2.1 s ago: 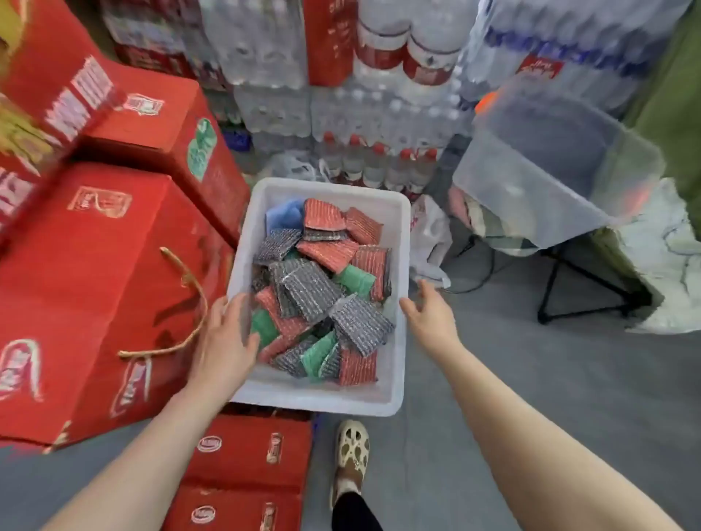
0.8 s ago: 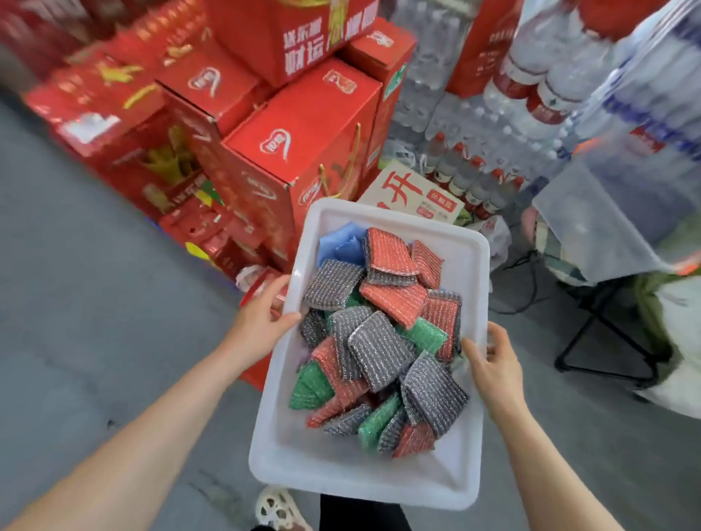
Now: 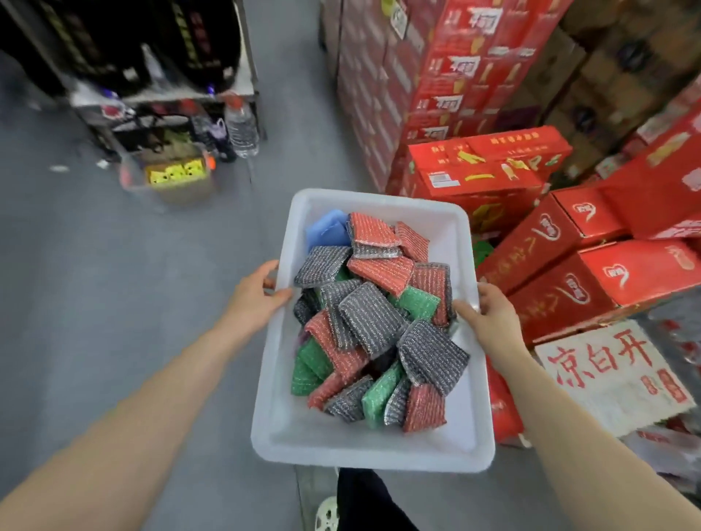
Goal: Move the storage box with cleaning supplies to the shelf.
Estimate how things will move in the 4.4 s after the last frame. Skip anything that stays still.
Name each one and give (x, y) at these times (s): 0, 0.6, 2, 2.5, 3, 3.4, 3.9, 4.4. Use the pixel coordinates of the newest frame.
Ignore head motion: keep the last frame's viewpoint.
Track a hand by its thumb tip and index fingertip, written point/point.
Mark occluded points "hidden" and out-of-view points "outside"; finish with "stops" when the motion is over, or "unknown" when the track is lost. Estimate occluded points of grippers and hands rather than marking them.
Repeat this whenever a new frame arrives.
white plastic storage box: (376, 328) (297, 164) outside outside outside outside outside outside
left hand: (290, 293)/(286, 264) (221, 137)/(210, 121) outside outside outside outside outside outside
right hand: (456, 301)/(467, 289) (348, 129)/(358, 121) outside outside outside outside outside outside

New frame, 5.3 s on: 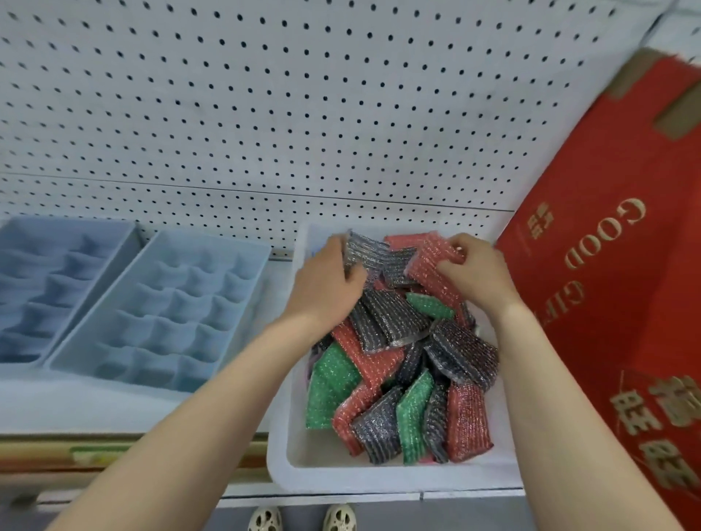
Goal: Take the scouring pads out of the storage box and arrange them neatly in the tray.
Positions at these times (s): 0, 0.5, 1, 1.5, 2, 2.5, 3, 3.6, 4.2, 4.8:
red scouring pad: (434, 268) (424, 246) (405, 208) (318, 236) (104, 163) outside (60, 251) (11, 224) outside outside
bunch of gray scouring pads: (370, 257) (399, 297) (343, 277) (279, 253) (87, 220) outside outside outside outside outside
gray scouring pad: hidden hidden hidden hidden hidden hidden hidden hidden (74, 201) (91, 240)
red scouring pad: hidden hidden (324, 336) (299, 300) (87, 270) outside outside outside outside outside
left hand: (361, 259)/(355, 249) (402, 289)/(382, 289) (346, 276)/(328, 257) (303, 249)/(268, 234) (74, 217)/(32, 199) outside outside outside outside outside
right hand: (439, 262)/(441, 244) (418, 242)/(428, 247) (402, 208)/(403, 205) (332, 236)/(335, 237) (222, 171)/(209, 168) (52, 219)/(56, 209) (164, 271)/(168, 262) (114, 242)/(111, 230) (90, 201)/(85, 183) (112, 241)/(112, 231)

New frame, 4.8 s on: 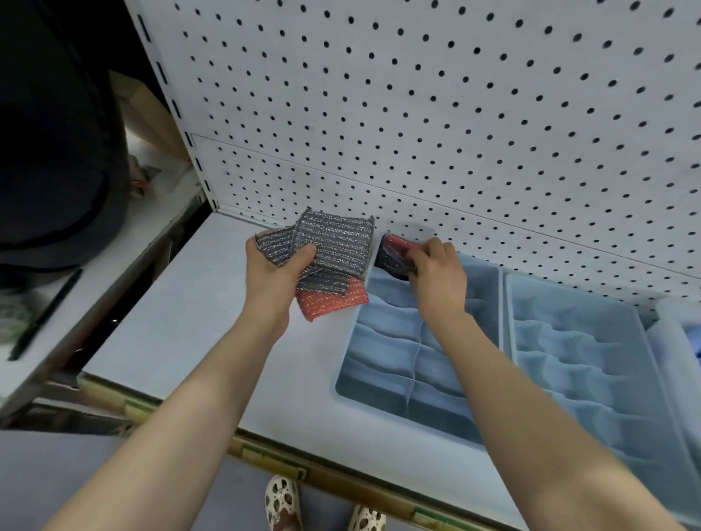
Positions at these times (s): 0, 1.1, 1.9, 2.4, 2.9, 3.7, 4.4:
bunch of gray scouring pads: (323, 250) (311, 250) (311, 251) (320, 265) (335, 271) (321, 273) (382, 276)
red scouring pad: (332, 298) (337, 289) (410, 273) (393, 269) (389, 270) (383, 271) (383, 271)
left hand: (314, 250)/(282, 237) (305, 257)/(289, 237) (305, 263)/(289, 243) (317, 273)/(297, 255) (326, 275)/(314, 258) (308, 279)/(301, 266) (339, 300)/(335, 274)
right hand: (424, 268)/(418, 255) (415, 267)/(412, 258) (423, 280)/(418, 257) (415, 272)/(412, 263) (370, 264)/(364, 247) (405, 266)/(401, 257) (407, 274)/(406, 260)

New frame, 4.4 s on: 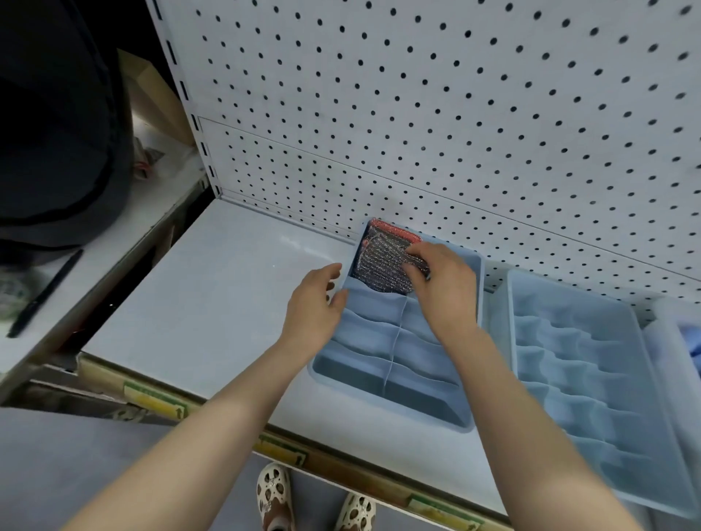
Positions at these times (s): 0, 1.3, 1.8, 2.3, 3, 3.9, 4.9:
gray scouring pad: hidden hidden outside outside (613, 301) (368, 293) hidden
red scouring pad: hidden hidden hidden outside (601, 316) (328, 259) (361, 292)
gray scouring pad: hidden hidden hidden outside (518, 285) (290, 251) (307, 263)
green scouring pad: hidden outside outside outside (541, 293) (271, 254) (266, 270)
left hand: (343, 288)/(339, 263) (559, 342)/(576, 315) outside outside (550, 308)/(516, 286) (316, 267)/(287, 245) (293, 268)/(276, 238)
right hand: (411, 265)/(411, 251) outside outside outside (630, 311)/(628, 299) (374, 269)/(377, 263) (374, 287)/(378, 277)

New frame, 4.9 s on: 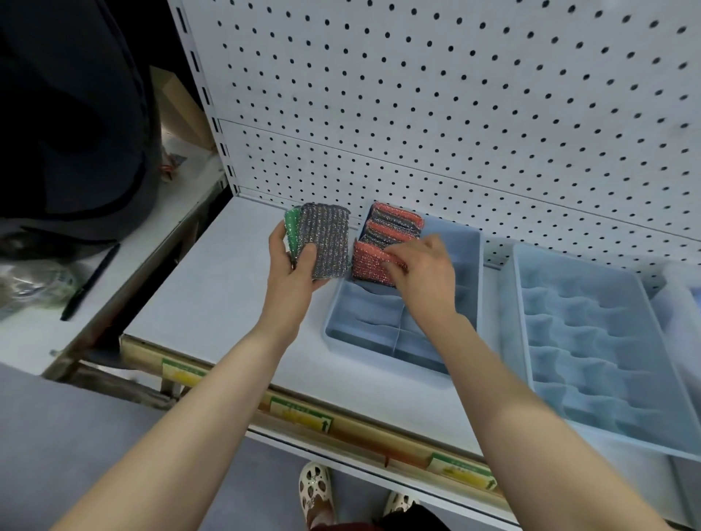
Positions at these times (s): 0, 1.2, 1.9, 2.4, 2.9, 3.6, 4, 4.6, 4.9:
gray scouring pad: (324, 240) (366, 273) hidden hidden hidden hidden hidden (345, 267) (345, 267)
green scouring pad: (292, 232) (312, 250) (375, 288) (367, 283) stops
green scouring pad: hidden (312, 244) (309, 248) (333, 266) (372, 289) (362, 299) (364, 298) (358, 290) (358, 290)
left hand: (312, 244)/(295, 218) (304, 256)/(291, 237) (298, 268)/(280, 232) (317, 284)/(303, 249) (328, 301)/(329, 277) (327, 302)/(328, 276) (329, 301)/(330, 276) (594, 306)/(606, 269) outside
right hand: (386, 263)/(389, 254) (381, 279)/(367, 258) (392, 288)/(382, 267) (355, 266)/(359, 261) (407, 285)/(392, 267) (365, 307)/(371, 284) (379, 302)/(383, 276) outside outside

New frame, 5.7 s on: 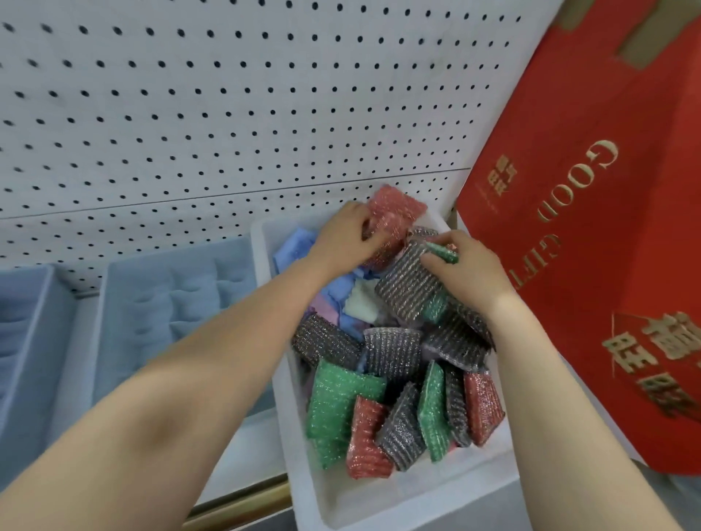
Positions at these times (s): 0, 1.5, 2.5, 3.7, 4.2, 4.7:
green scouring pad: (440, 279) outside outside stops
gray scouring pad: (409, 282) outside outside hidden hidden outside
red scouring pad: (394, 210) outside outside outside hidden hidden
red scouring pad: (386, 238) outside outside outside outside outside
left hand: (387, 234)/(371, 230) outside outside outside outside outside
right hand: (422, 253)/(429, 241) outside outside outside outside outside

